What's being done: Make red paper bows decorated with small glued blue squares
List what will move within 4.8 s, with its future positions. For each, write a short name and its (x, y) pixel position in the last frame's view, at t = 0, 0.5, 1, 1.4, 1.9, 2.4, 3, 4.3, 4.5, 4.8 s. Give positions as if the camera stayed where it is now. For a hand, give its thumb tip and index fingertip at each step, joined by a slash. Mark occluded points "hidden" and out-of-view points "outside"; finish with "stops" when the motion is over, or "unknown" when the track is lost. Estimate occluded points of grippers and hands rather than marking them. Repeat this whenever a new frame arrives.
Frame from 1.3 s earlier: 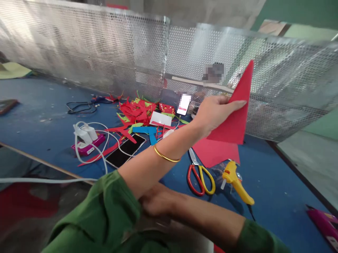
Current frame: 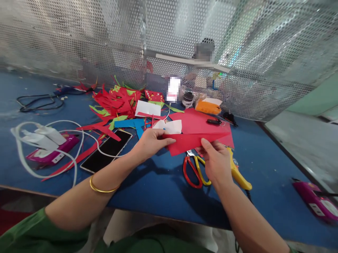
folded red paper piece: (193, 142) (194, 141) (194, 138) (197, 141) (200, 141) (195, 135) (192, 130) (183, 131) (178, 129) (172, 129)
left hand: (176, 140)/(172, 144) (180, 144)/(177, 149) (181, 145)/(177, 150) (183, 149)/(181, 154) (186, 153)/(183, 153) (180, 145)/(176, 151) (175, 137)/(172, 143) (170, 127)/(171, 131) (172, 129)/(170, 134) (170, 128)/(168, 129)
right hand: (200, 138)/(203, 145) (194, 141)/(196, 144) (194, 142)/(195, 145) (183, 147)/(185, 149) (183, 148)/(185, 151) (198, 140)/(201, 143) (204, 138)/(206, 143) (192, 140)/(190, 143) (191, 142)/(190, 145) (189, 143)/(188, 145)

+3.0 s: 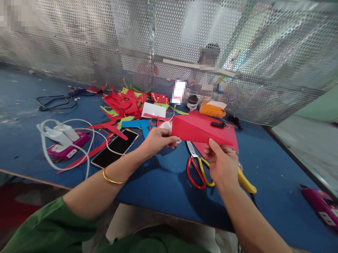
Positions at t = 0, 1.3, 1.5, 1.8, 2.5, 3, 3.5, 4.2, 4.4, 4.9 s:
folded red paper piece: (196, 131) (189, 132) (183, 130) (178, 129) (162, 119) (163, 118) (172, 128) (186, 146) (185, 146) (177, 131)
scissors with red and yellow handles: (197, 164) (197, 164) (197, 164) (197, 164) (194, 160) (213, 157) (215, 133) (208, 146) (207, 146) (212, 140)
left hand: (181, 138)/(177, 143) (176, 127)/(176, 131) (178, 130)/(175, 134) (176, 128)/(174, 129) (162, 120)/(162, 121) (162, 120)/(161, 121) (174, 129)/(170, 133) (180, 134)/(179, 140) (177, 131)/(176, 137) (182, 139)/(178, 142)
right hand: (209, 139)/(211, 144) (196, 141)/(195, 144) (196, 142)/(195, 145) (194, 143)/(192, 145) (201, 170)/(201, 156) (199, 165)/(208, 152) (198, 139)/(202, 133) (188, 148)/(192, 142) (189, 148)/(193, 141) (195, 142)/(199, 136)

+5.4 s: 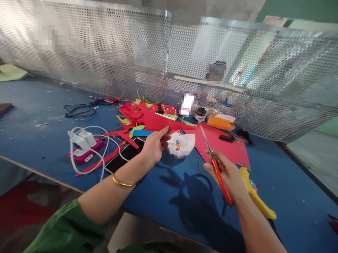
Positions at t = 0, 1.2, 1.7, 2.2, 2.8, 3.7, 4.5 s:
folded red paper piece: (163, 123) (178, 134) stops
scissors with red and yellow handles: (214, 162) (203, 168) stops
left hand: (171, 126)/(168, 129) (185, 141)/(184, 145) (186, 141)/(184, 145) (186, 142)/(185, 145) (186, 143)/(185, 145) (186, 142)/(185, 144) (180, 135)/(178, 136)
right hand: (201, 164)/(205, 154) (193, 173)/(193, 164) (193, 173)/(193, 164) (191, 173)/(194, 163) (194, 179)/(193, 161) (191, 173)/(192, 167) (190, 177)/(194, 164)

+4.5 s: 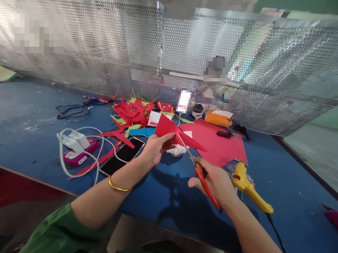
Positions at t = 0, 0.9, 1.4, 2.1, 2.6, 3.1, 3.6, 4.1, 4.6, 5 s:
folded red paper piece: (172, 131) (174, 133) (174, 133) (176, 136) (177, 139) (177, 139) (177, 142) (177, 144) (179, 146) (179, 146)
left hand: (176, 133)/(174, 134) (180, 138)/(177, 138) (179, 138)/(178, 138) (182, 141)/(181, 141) (184, 144)/(182, 144) (185, 143)/(182, 144) (177, 134)/(176, 134) (179, 135)/(176, 136) stops
right hand: (186, 176)/(191, 162) (188, 171)/(190, 165) (188, 176)/(189, 165) (188, 174)/(191, 163) (187, 175)/(190, 166) (189, 168)/(192, 165) (185, 172)/(191, 166) (186, 175)/(191, 164) (187, 170)/(191, 165) (186, 170)/(191, 166)

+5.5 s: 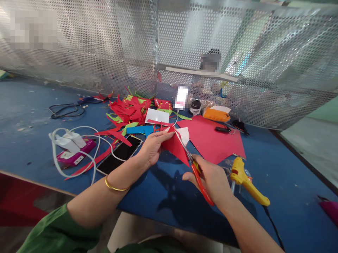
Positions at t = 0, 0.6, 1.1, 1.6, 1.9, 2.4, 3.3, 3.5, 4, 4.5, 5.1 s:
folded red paper piece: (176, 145) (177, 147) (174, 141) (157, 122) (174, 139) (211, 140) (209, 141) (210, 141) (208, 144) (194, 150) (192, 152)
scissors with red and yellow handles: (193, 164) (194, 164) (211, 154) (178, 186) (180, 186) (180, 186) (180, 186) (185, 188) (177, 193) (156, 191) (156, 191)
narrow red paper offcut: hidden hidden hidden (170, 169) (170, 169) (178, 169) (144, 132) (140, 128) stops
left hand: (176, 132)/(174, 134) (178, 135)/(176, 136) (170, 130)/(170, 130) (149, 116)/(148, 116) (169, 129)/(170, 128) (179, 162)/(175, 159) (161, 135)/(159, 134) (187, 186)/(184, 174) (176, 194)/(179, 185) (176, 169)/(175, 156) (185, 157)/(181, 152)
right hand: (182, 170)/(189, 163) (183, 167)/(189, 163) (200, 157)/(204, 150) (185, 190)/(176, 180) (192, 167)/(195, 175) (213, 147)/(212, 150) (214, 149)/(212, 153) (216, 149)/(214, 153) (213, 149)/(211, 153) (199, 155)/(197, 152) (196, 158)/(196, 153)

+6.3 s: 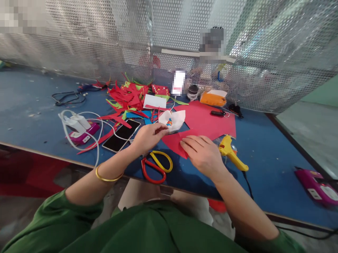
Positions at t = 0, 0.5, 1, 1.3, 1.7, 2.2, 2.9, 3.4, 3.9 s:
folded red paper piece: (180, 141) (184, 152) (187, 153) (186, 153) (185, 152) stops
left hand: (168, 133)/(168, 132) (165, 184)/(166, 174) (178, 158)/(177, 160) (178, 155)/(175, 158) (177, 154)/(175, 158) (178, 153)/(174, 157) (181, 159)/(186, 158) (181, 171)/(186, 158) (175, 172)/(179, 159)
right hand: (186, 148)/(180, 143) (186, 160)/(182, 155) (188, 160)/(186, 160) (190, 157)/(191, 152) (189, 155)/(192, 150) (190, 155)/(192, 150) (189, 156)/(193, 150) (193, 162)/(189, 151) (194, 166)/(187, 158)

